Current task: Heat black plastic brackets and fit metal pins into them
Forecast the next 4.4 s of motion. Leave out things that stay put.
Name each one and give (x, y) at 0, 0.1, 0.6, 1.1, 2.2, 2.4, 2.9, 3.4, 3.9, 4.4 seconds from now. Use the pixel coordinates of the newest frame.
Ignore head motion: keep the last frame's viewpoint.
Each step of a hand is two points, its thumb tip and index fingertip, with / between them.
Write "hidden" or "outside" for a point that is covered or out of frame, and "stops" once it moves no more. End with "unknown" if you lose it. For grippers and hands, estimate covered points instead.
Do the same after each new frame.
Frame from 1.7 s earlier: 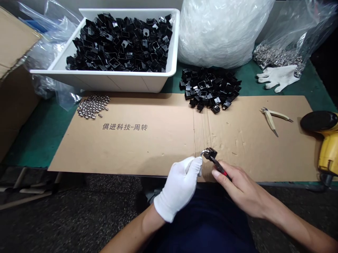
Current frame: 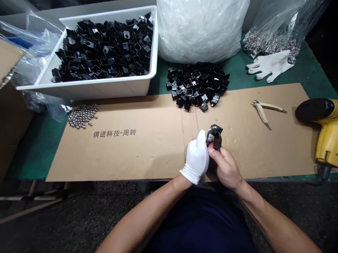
silver hex key: (208, 134) (209, 133) (215, 132) (217, 132) (211, 139) (208, 138) (206, 142) (206, 142) (206, 146) (202, 143)
black and red pliers: (217, 145) (218, 144) (222, 145) (228, 144) (233, 149) (232, 150) (225, 155) (226, 155) (226, 164) (217, 170)
black plastic bracket: (216, 131) (217, 131) (223, 131) (227, 131) (220, 141) (217, 142) (213, 148) (214, 149) (217, 151) (211, 151)
right hand: (208, 148)/(205, 156) (210, 148)/(206, 156) (215, 150)/(209, 155) (220, 147)/(215, 154) (226, 156)/(237, 160) (225, 156)/(237, 161) (227, 160)/(233, 162) (227, 161)/(234, 162) (219, 175)/(229, 181) (213, 177)/(218, 182)

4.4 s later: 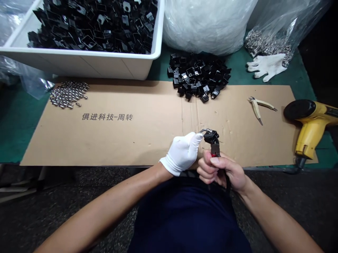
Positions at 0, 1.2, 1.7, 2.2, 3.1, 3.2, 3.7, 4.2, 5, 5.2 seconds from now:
silver hex key: (202, 131) (204, 133) (202, 132) (203, 134) (200, 131) (197, 130) (198, 136) (196, 138) (192, 132) (195, 136)
black and red pliers: (216, 155) (225, 152) (218, 153) (219, 153) (218, 164) (218, 165) (220, 167) (217, 158) (209, 150) (209, 148)
black plastic bracket: (211, 137) (211, 143) (208, 143) (212, 144) (208, 153) (209, 154) (210, 156) (206, 147) (206, 135) (203, 138)
left hand: (200, 137)/(199, 143) (195, 141)/(199, 136) (199, 136)/(198, 139) (199, 142)/(204, 142) (197, 136)/(190, 151) (194, 135)/(186, 150) (193, 141)/(188, 152) (193, 146)/(186, 148) (193, 138)/(195, 149) (198, 141)/(190, 149)
right hand: (213, 160)/(216, 166) (220, 158)/(227, 162) (209, 158)/(218, 164) (212, 159)/(218, 166) (212, 179)/(217, 180) (213, 180)/(218, 181) (215, 181)/(221, 183) (218, 163)/(223, 167) (209, 151)/(209, 155) (211, 153)/(211, 154)

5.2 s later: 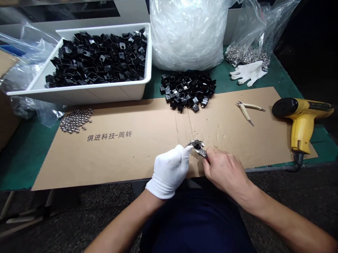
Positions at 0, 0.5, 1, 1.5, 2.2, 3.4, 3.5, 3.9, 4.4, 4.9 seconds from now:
silver hex key: (188, 145) (179, 125) (164, 131) (157, 137) (158, 140) (180, 133) (181, 133) (180, 135) (178, 136) (171, 140)
black and red pliers: (204, 155) (214, 143) (213, 137) (195, 135) (156, 96) (200, 165) (202, 163) (199, 160) (200, 158) (183, 151)
black plastic bracket: (198, 145) (206, 134) (204, 127) (188, 124) (147, 74) hidden hidden hidden hidden hidden
small metal pin: hidden (196, 144) (196, 144) (196, 144) (196, 144) (196, 144) (196, 144) (200, 144) (200, 142) (189, 136)
left hand: (190, 149)/(186, 157) (177, 131)/(177, 142) (164, 137)/(166, 147) (157, 143)/(161, 152) (156, 146)/(161, 153) (179, 136)/(177, 138) (180, 136)/(177, 138) (180, 137)/(177, 140) (176, 140)/(175, 138) (184, 180)/(176, 153)
right hand: (207, 159)/(207, 160) (216, 146)/(219, 149) (211, 141)/(217, 144) (193, 133)/(194, 138) (143, 99)/(150, 105) (198, 158)/(194, 162) (197, 158)/(194, 161) (196, 156)/(192, 158) (195, 155)/(193, 158) (178, 149)/(176, 160)

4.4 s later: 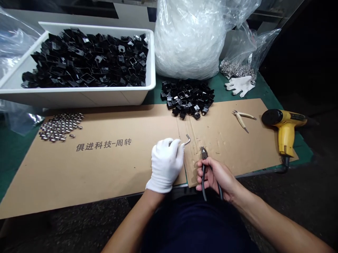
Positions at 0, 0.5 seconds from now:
silver hex key: (185, 143) (179, 148)
black and red pliers: (206, 166) (190, 159)
small metal pin: (202, 149) (192, 143)
left hand: (182, 148)/(180, 146) (192, 190)/(182, 162)
right hand: (201, 162)/(199, 166) (187, 157)/(185, 169)

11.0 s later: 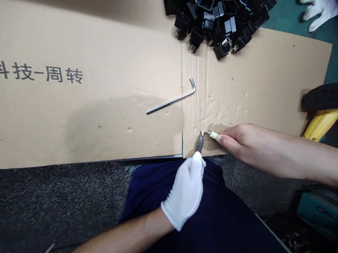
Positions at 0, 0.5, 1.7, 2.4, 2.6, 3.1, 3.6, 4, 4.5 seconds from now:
right hand: (213, 139)/(232, 156) (213, 138)/(233, 154) (218, 139)/(230, 155) (215, 138)/(225, 152) (216, 138)/(227, 152) (215, 138)/(229, 152) (212, 136)/(230, 151) (211, 135)/(228, 152) (210, 136)/(226, 150)

